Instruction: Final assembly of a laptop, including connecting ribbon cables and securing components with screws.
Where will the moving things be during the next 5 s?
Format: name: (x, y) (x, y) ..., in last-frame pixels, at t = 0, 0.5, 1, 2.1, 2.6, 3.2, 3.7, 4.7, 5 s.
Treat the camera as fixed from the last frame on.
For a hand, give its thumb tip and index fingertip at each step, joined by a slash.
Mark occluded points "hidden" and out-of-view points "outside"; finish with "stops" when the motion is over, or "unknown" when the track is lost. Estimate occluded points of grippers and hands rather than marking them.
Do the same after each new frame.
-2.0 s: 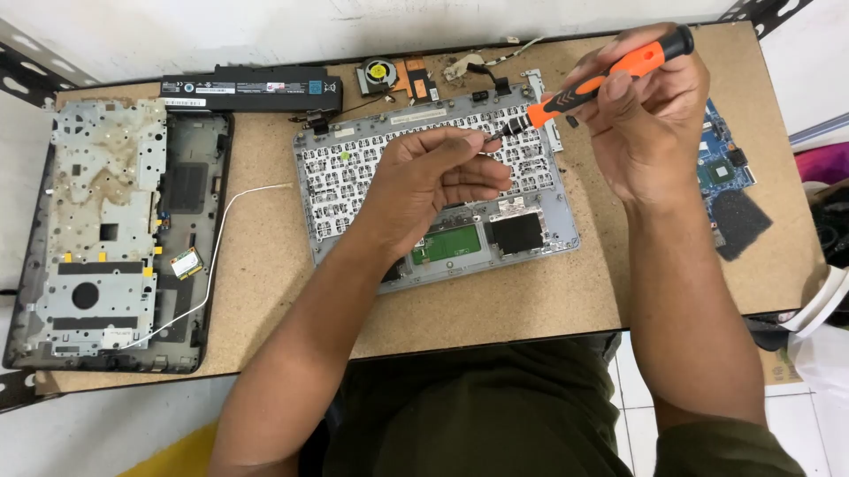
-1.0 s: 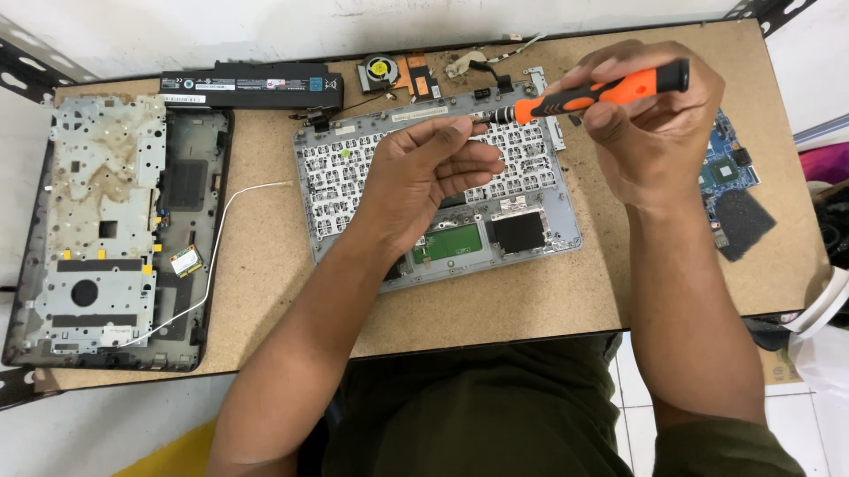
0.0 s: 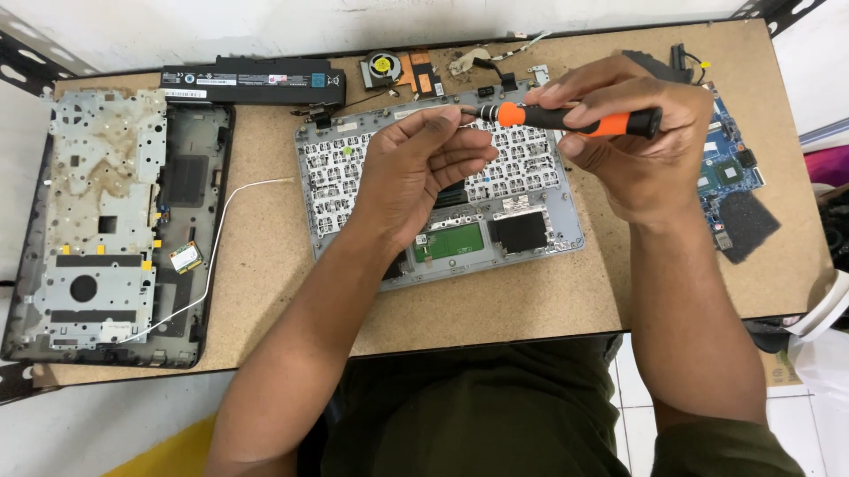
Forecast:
orange and black screwdriver: (560, 118) (557, 116) (558, 112) (542, 133) (540, 136) (546, 127) stops
left hand: (458, 118)/(469, 118) (451, 114)/(463, 114) (452, 116)/(465, 104) (447, 110)/(463, 98) (446, 110)/(464, 100) (444, 108)/(462, 104) (424, 96)/(442, 92) (440, 110)/(455, 107) (442, 109)/(454, 105)
right hand: (558, 147)/(571, 121) (550, 141)/(571, 119) (547, 134)/(572, 114) (530, 144)/(556, 140) (522, 143)/(543, 155) (534, 142)/(566, 133) (540, 142)/(578, 126) (537, 136)/(572, 125) (532, 140)/(568, 130)

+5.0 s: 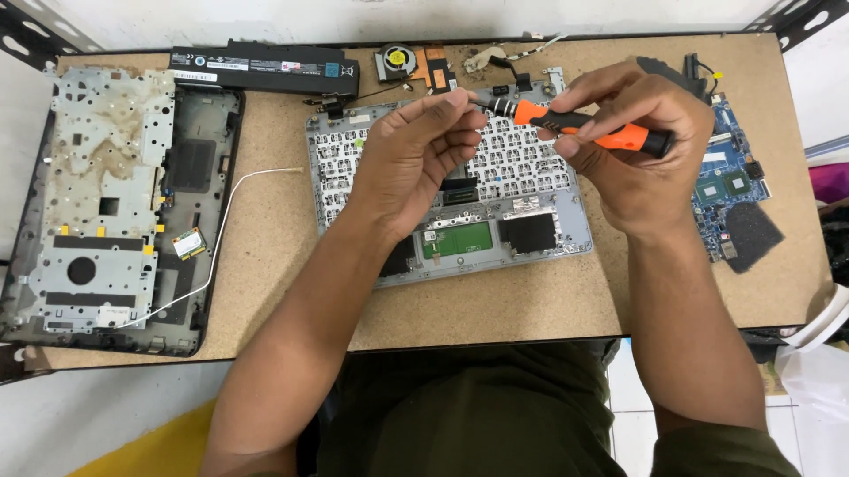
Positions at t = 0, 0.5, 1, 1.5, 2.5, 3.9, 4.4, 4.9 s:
orange and black screwdriver: (568, 122) (568, 133) (571, 131) (535, 149) (434, 199) (411, 196) (415, 203) (411, 195)
left hand: (464, 104)/(475, 101) (465, 108)/(475, 106) (468, 108)/(479, 109) (417, 73)/(423, 85) (407, 76)/(419, 87) (441, 163)/(472, 151) (444, 180)/(492, 161) (441, 167)/(487, 142)
right hand: (554, 140)/(592, 132) (544, 146)/(574, 152) (548, 147)/(584, 146) (510, 163)/(544, 128) (422, 216)/(426, 182) (396, 216)/(406, 198) (385, 222)/(391, 178) (398, 210)/(414, 207)

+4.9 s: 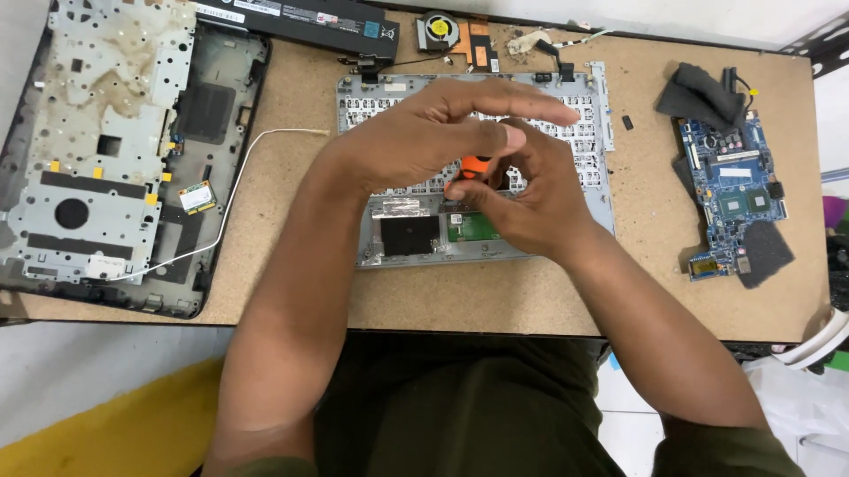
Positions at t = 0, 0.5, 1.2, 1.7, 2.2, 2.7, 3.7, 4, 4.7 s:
left hand: (524, 140)/(568, 121) (527, 151)/(573, 128) (531, 142)/(572, 116) (534, 143)/(576, 114) (534, 147)/(577, 107) (534, 143)/(577, 110) (531, 139)/(570, 96) (529, 135)/(568, 98) (523, 143)/(565, 108)
right hand: (450, 184)/(465, 183) (445, 206)/(460, 114) (472, 181)/(455, 160) (480, 177)/(470, 168) (470, 189)/(475, 168) (460, 196)/(477, 136) (456, 182)/(486, 163) (485, 180)/(459, 145) (466, 177)/(463, 164)

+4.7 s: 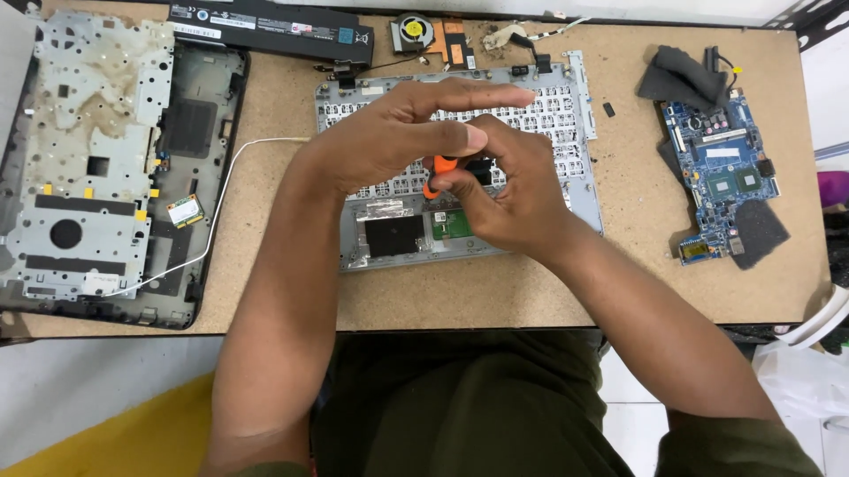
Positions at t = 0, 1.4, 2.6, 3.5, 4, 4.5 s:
orange and black screwdriver: (442, 168) (436, 169) (472, 152) (569, 85) (673, 47) (754, 30)
left hand: (485, 136)/(527, 98) (479, 141)/(521, 105) (478, 96)/(491, 67) (491, 144)/(495, 142) (508, 123)/(513, 133) (589, 176)/(587, 188)
right hand: (435, 174)/(434, 161) (420, 173)/(430, 154) (455, 163)/(459, 150) (590, 54)/(579, 50) (720, 7)/(701, 14) outside/(791, 14)

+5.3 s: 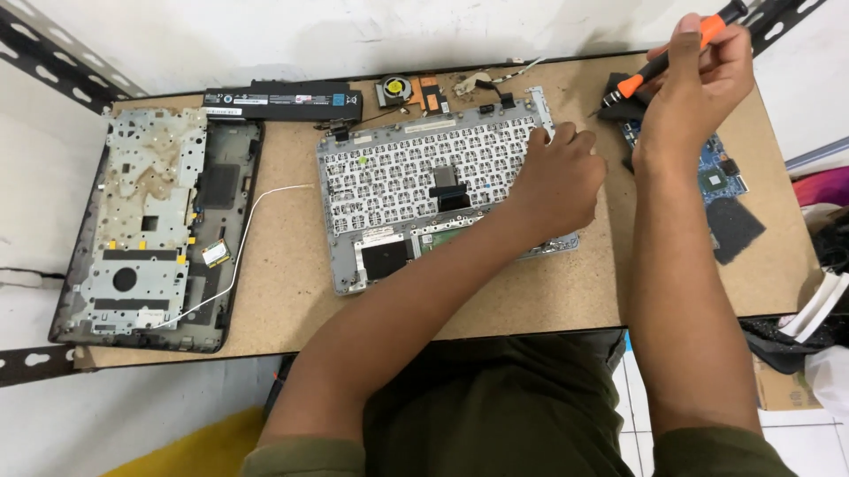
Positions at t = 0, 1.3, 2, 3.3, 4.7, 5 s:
orange and black screwdriver: (663, 62) (558, 104) (573, 111) (566, 97) (538, 105) (570, 96)
silver metal bracket strip: (543, 111) (543, 111) (543, 111) (545, 127) (401, 150) (387, 143)
left hand: (573, 189)/(576, 189) (352, 150)/(323, 134) (345, 145)/(328, 126) (343, 143)/(331, 137) (373, 140)/(374, 145) (357, 130)/(358, 138)
right hand: (697, 17)/(687, 48) (538, 106)/(534, 115) (558, 126)/(558, 122) (546, 109)/(554, 120) (512, 116)/(519, 91) (569, 110)/(565, 93)

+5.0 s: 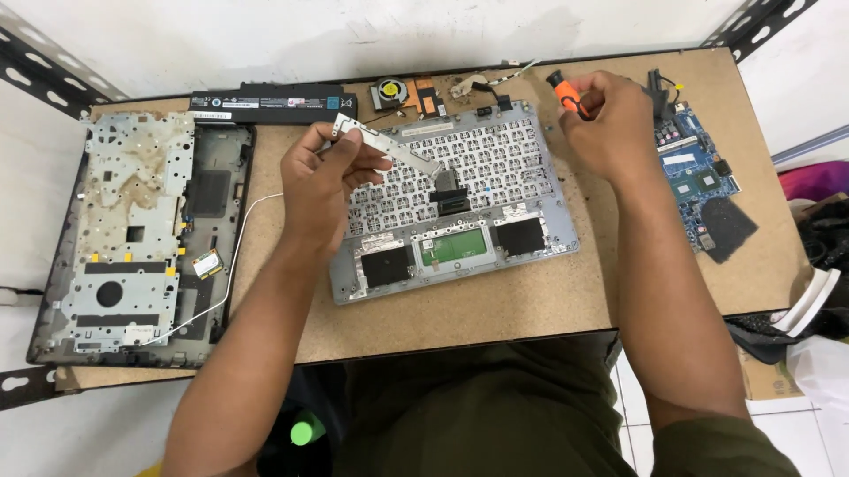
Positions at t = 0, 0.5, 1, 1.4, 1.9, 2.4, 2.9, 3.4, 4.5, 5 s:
orange and black screwdriver: (569, 98) (571, 105) (578, 108) (576, 112) (585, 135) stops
silver metal bracket strip: (389, 147) (370, 155) (356, 167) (348, 183) (349, 195) (359, 192) (373, 177) (374, 176) (390, 156) (403, 158)
dark grey cloth: (657, 101) (657, 101) (657, 101) (657, 101) (657, 101) (619, 99) (577, 76) (533, 120) (492, 130) (469, 154)
left hand: (358, 134)/(359, 143) (348, 129)/(347, 144) (360, 137)/(352, 143) (357, 147)/(364, 140) (378, 164)/(372, 144) (383, 159)/(372, 159) (380, 174)/(391, 145) (382, 173)/(394, 145) (396, 171)/(390, 143) (401, 175)/(403, 147)
right hand: (569, 111)/(564, 95) (562, 112)/(565, 104) (563, 116)/(582, 97) (561, 126)/(580, 98) (628, 77)/(643, 64) (615, 119)/(620, 82) (571, 79)/(560, 48) (535, 117)/(513, 121) (466, 148)/(467, 106) (449, 159)/(440, 137)

